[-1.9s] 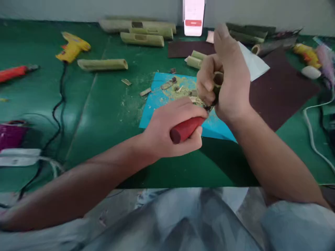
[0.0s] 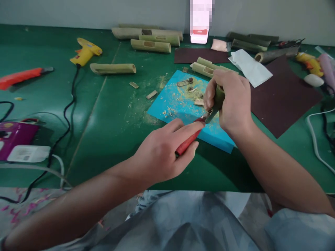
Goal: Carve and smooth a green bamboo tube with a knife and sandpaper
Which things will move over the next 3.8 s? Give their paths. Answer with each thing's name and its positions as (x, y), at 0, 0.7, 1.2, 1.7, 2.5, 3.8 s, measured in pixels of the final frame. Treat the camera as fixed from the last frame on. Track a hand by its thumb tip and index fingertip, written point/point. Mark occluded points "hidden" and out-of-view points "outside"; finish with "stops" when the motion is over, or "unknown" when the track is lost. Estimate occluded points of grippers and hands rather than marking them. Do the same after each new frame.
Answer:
red-handled carving knife: (191, 139) (193, 137) (194, 134) (189, 127) (187, 125) (186, 139)
left hand: (194, 143)/(205, 126) (192, 141)/(205, 124) (196, 136)/(201, 125) (191, 131)/(199, 119) (188, 128)/(197, 117) (186, 143)/(201, 126)
right hand: (212, 66)/(213, 103) (225, 40)/(219, 90) (229, 28)/(222, 89) (225, 23)/(224, 90) (226, 21)/(221, 89) (240, 16)/(223, 93)

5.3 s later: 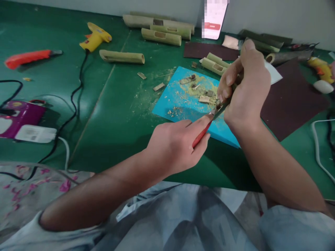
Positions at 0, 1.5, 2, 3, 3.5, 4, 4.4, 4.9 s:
red-handled carving knife: (202, 132) (199, 122) (195, 120) (190, 119) (190, 110) (190, 116) (194, 126) (205, 125)
left hand: (206, 135)/(212, 117) (199, 127)/(209, 111) (194, 125)/(203, 109) (193, 123)/(203, 108) (193, 116)/(202, 102) (193, 120)/(203, 107) (196, 130)/(205, 112) (202, 128)/(209, 111)
right hand: (265, 9)/(238, 88) (237, 28)/(236, 85) (229, 31)/(236, 84) (229, 34)/(238, 82) (226, 34)/(236, 84) (236, 22)/(236, 85) (228, 31)/(235, 84) (232, 25)/(236, 84)

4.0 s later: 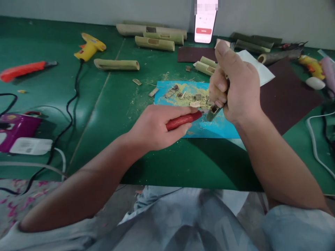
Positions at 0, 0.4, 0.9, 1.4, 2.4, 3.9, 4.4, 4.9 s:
red-handled carving knife: (185, 120) (190, 129) (201, 127) (196, 122) (187, 112) (193, 82) (190, 93) (190, 119)
left hand: (188, 124)/(198, 110) (192, 133)/(200, 115) (198, 131)/(204, 114) (194, 127)/(202, 111) (193, 117)/(196, 105) (202, 70)/(190, 77) (201, 95)/(192, 87) (194, 120)/(195, 112)
right hand: (219, 30)/(227, 88) (213, 39)/(226, 87) (217, 32)/(227, 86) (212, 41)/(228, 89) (212, 38)/(227, 89) (219, 32)/(228, 87) (218, 32)/(229, 87) (227, 26)/(227, 88)

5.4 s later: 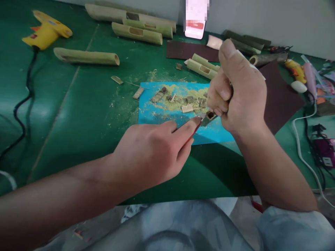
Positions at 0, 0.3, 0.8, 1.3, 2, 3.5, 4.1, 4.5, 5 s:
red-handled carving knife: (193, 132) (190, 130) (183, 119) (179, 122) (177, 96) (194, 117) (194, 113) (192, 125) (185, 124)
green bamboo tube with a notch: (215, 112) (212, 112) (208, 111) (210, 111) (213, 111) (223, 110) (221, 110) (222, 113) (229, 101)
left hand: (190, 139)/(199, 125) (186, 136)/(198, 120) (184, 132)/(197, 119) (183, 127)/(187, 112) (188, 103)/(180, 91) (189, 124)/(202, 110) (192, 122)/(200, 118) (190, 131)/(199, 117) (187, 129)/(196, 116)
right hand: (223, 31)/(231, 99) (217, 25)/(233, 95) (222, 22)/(235, 95) (221, 29)/(236, 98) unknown

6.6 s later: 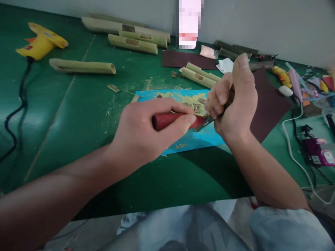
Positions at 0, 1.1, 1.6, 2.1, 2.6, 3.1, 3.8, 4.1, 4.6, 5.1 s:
red-handled carving knife: (179, 122) (185, 113) (182, 119) (179, 127) (177, 124) (180, 129) (185, 124) (184, 141) (178, 103) (180, 122)
green bamboo tube with a notch: (216, 113) (217, 115) (217, 117) (217, 119) (216, 120) (216, 119) (220, 114) (220, 116) (215, 118) (217, 119)
left hand: (191, 115)/(194, 118) (204, 117)/(204, 119) (201, 121)/(200, 127) (200, 125)/(200, 131) (198, 120)/(200, 125) (198, 126)/(202, 130) (204, 129)/(205, 131) (201, 136)/(198, 136) (194, 105)/(185, 106) (189, 121)/(194, 120)
right hand: (243, 43)/(229, 100) (264, 45)/(226, 102) (252, 44)/(222, 111) (249, 45)/(225, 112) (255, 44)/(225, 112) (253, 50)/(223, 113) (245, 46)/(223, 114) (249, 39)/(223, 114) (241, 47)/(218, 111) (232, 56)/(218, 110)

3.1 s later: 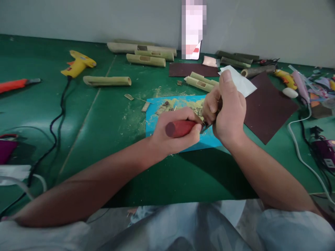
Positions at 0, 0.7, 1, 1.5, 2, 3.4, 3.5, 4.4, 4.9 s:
red-handled carving knife: (183, 128) (187, 124) (187, 139) (182, 107) (184, 123) (184, 137) (185, 136) (180, 133) (180, 133)
left hand: (198, 126)/(202, 129) (204, 128)/(205, 130) (201, 135)/(200, 135) (195, 108)/(188, 109) (191, 122)/(196, 121) (184, 141)/(195, 128) (186, 141)/(196, 127) (181, 136)/(191, 124) (178, 137)/(192, 124)
right hand: (235, 64)/(219, 114) (229, 62)/(219, 115) (230, 57)/(218, 114) (227, 62)/(214, 112) (221, 69)/(215, 111) (221, 64)/(216, 109) (222, 64)/(216, 109) (215, 70)/(215, 111) (223, 65)/(218, 112)

